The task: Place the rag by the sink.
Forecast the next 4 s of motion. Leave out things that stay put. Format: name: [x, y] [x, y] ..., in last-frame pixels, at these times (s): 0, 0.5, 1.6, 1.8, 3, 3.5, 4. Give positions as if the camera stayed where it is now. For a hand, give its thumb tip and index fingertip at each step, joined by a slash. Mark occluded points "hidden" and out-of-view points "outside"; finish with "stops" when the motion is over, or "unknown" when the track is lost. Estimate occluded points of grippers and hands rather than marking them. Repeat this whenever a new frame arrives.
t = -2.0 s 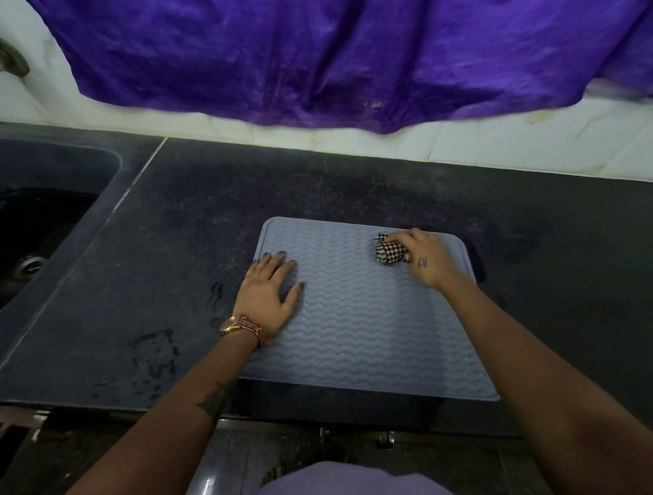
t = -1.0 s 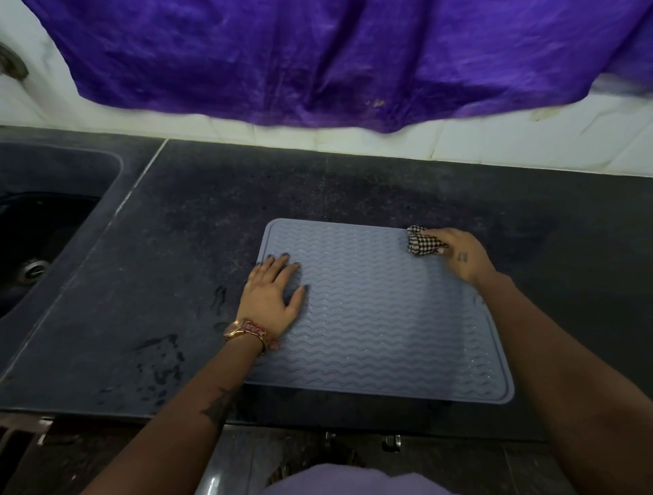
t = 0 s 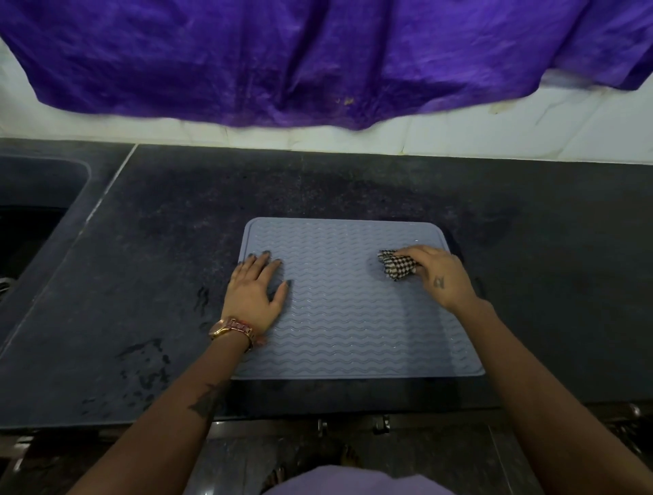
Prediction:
black-and-white checkered rag: [399, 264] [402, 281] [419, 319] [418, 321] [429, 362] [399, 358] [341, 360]
right hand: [418, 268]/[399, 253] [421, 291]/[403, 271] [440, 327]/[421, 307] [441, 328]/[422, 307] [461, 379]/[438, 349] [424, 377]/[408, 345] [367, 385]/[344, 350]

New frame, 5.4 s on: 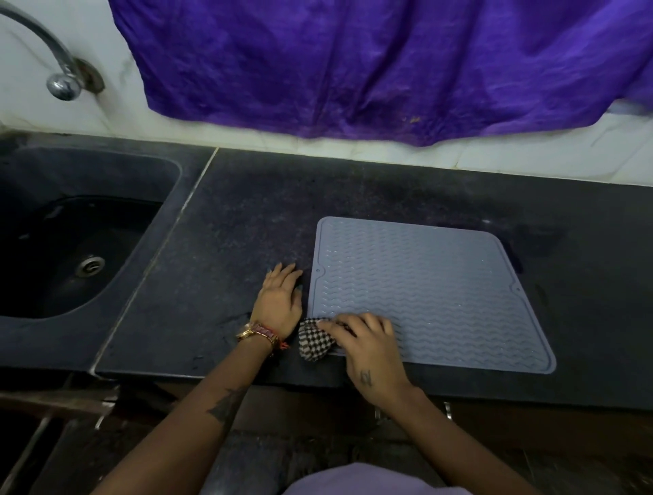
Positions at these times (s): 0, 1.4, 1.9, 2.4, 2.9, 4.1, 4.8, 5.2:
black-and-white checkered rag: [318, 338] [325, 247] [326, 217] [332, 215] [411, 222] [324, 247] [504, 261] [384, 263]
left hand: [296, 287]/[298, 267] [309, 285]/[296, 263] [312, 285]/[297, 260] [314, 284]/[310, 267] [318, 282]/[309, 268] [313, 285]/[307, 271] [313, 286]/[308, 269] [308, 281]/[310, 266]
right hand: [348, 347]/[322, 322] [343, 258]/[330, 240] [338, 223]/[333, 206] [337, 232]/[329, 206] [415, 237]/[412, 213] [330, 267]/[321, 235] [510, 275]/[510, 252] [386, 274]/[394, 246]

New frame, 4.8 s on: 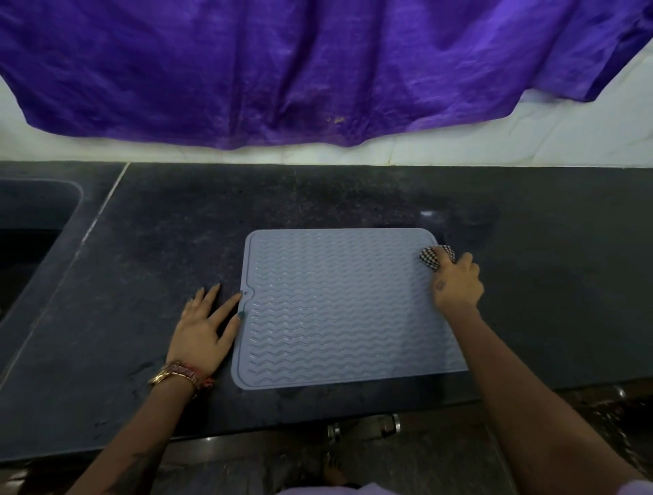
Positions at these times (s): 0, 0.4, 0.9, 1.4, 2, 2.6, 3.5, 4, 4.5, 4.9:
black-and-white checkered rag: [437, 257] [313, 278] [276, 292] [435, 286] [303, 309] [286, 325] [461, 314] [450, 285] [424, 240] [389, 229]
right hand: [443, 271]/[442, 247] [317, 290]/[322, 258] [285, 313]/[276, 280] [437, 301]/[442, 274] [301, 325]/[306, 289] [293, 349]/[287, 314] [464, 330]/[469, 301] [448, 296]/[468, 279] [424, 249]/[439, 240] [389, 237]/[400, 229]

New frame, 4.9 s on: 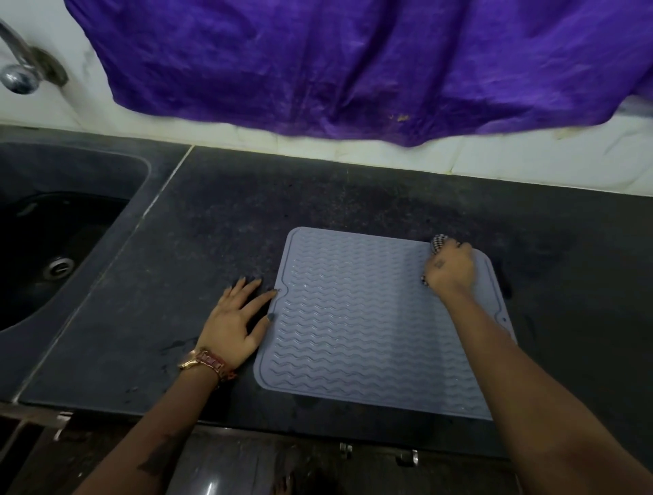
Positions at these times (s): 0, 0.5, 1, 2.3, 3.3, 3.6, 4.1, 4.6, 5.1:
black-and-white checkered rag: [440, 246] [314, 230] [279, 267] [316, 363] [522, 357] [473, 339] [323, 354] [295, 360] [277, 339]
left hand: [270, 314]/[272, 289] [269, 313]/[274, 288] [262, 307]/[251, 270] [268, 323]/[272, 294] [272, 318]/[270, 302] [281, 309]/[274, 301] [282, 308]/[274, 301] [281, 307]/[275, 302] [278, 303]/[279, 295]
right hand: [438, 254]/[452, 247] [311, 242]/[319, 225] [280, 281]/[278, 255] [327, 375]/[310, 344] [520, 353]/[542, 332] [474, 339]/[465, 316] [313, 351]/[315, 336] [288, 385]/[289, 335] [270, 357]/[284, 328]

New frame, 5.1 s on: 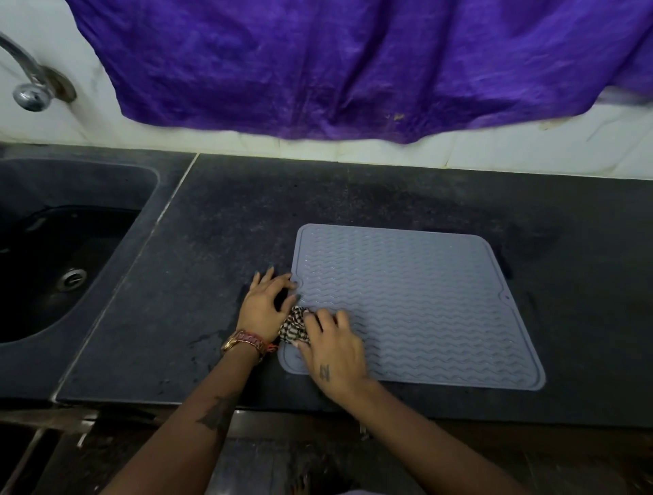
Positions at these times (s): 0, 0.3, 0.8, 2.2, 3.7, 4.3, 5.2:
black-and-white checkered rag: [298, 327] [303, 351] [308, 317] [310, 237] [366, 270] [365, 301] [380, 375]
left hand: [295, 295]/[294, 287] [286, 295]/[295, 287] [279, 281]/[293, 275] [288, 284]/[292, 273] [294, 285]/[293, 274] [298, 289]/[293, 273] [303, 290]/[293, 272]
right hand: [293, 343]/[303, 316] [312, 373]/[300, 341] [322, 322]/[304, 298] [333, 236]/[305, 220] [387, 274]/[367, 255] [389, 302]/[364, 281] [406, 382]/[379, 362]

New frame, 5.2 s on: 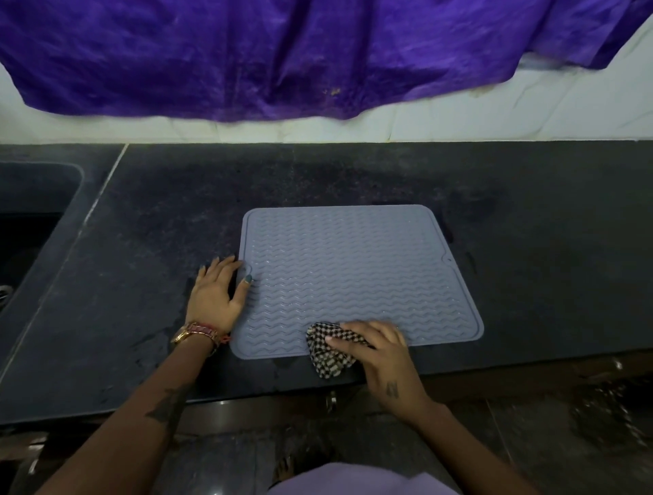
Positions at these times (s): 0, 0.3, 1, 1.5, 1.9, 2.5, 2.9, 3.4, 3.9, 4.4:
black-and-white checkered rag: [333, 348] [357, 352] [371, 305] [363, 271] [363, 252] [363, 215] [382, 208] [403, 216] [406, 237] [413, 262]
right hand: [359, 351]/[330, 335] [386, 358]/[355, 341] [393, 308]/[372, 288] [387, 275]/[366, 256] [387, 257]/[362, 240] [389, 220]/[367, 203] [405, 213]/[383, 197] [427, 222]/[407, 206] [436, 245]/[413, 229] [442, 276]/[417, 253]

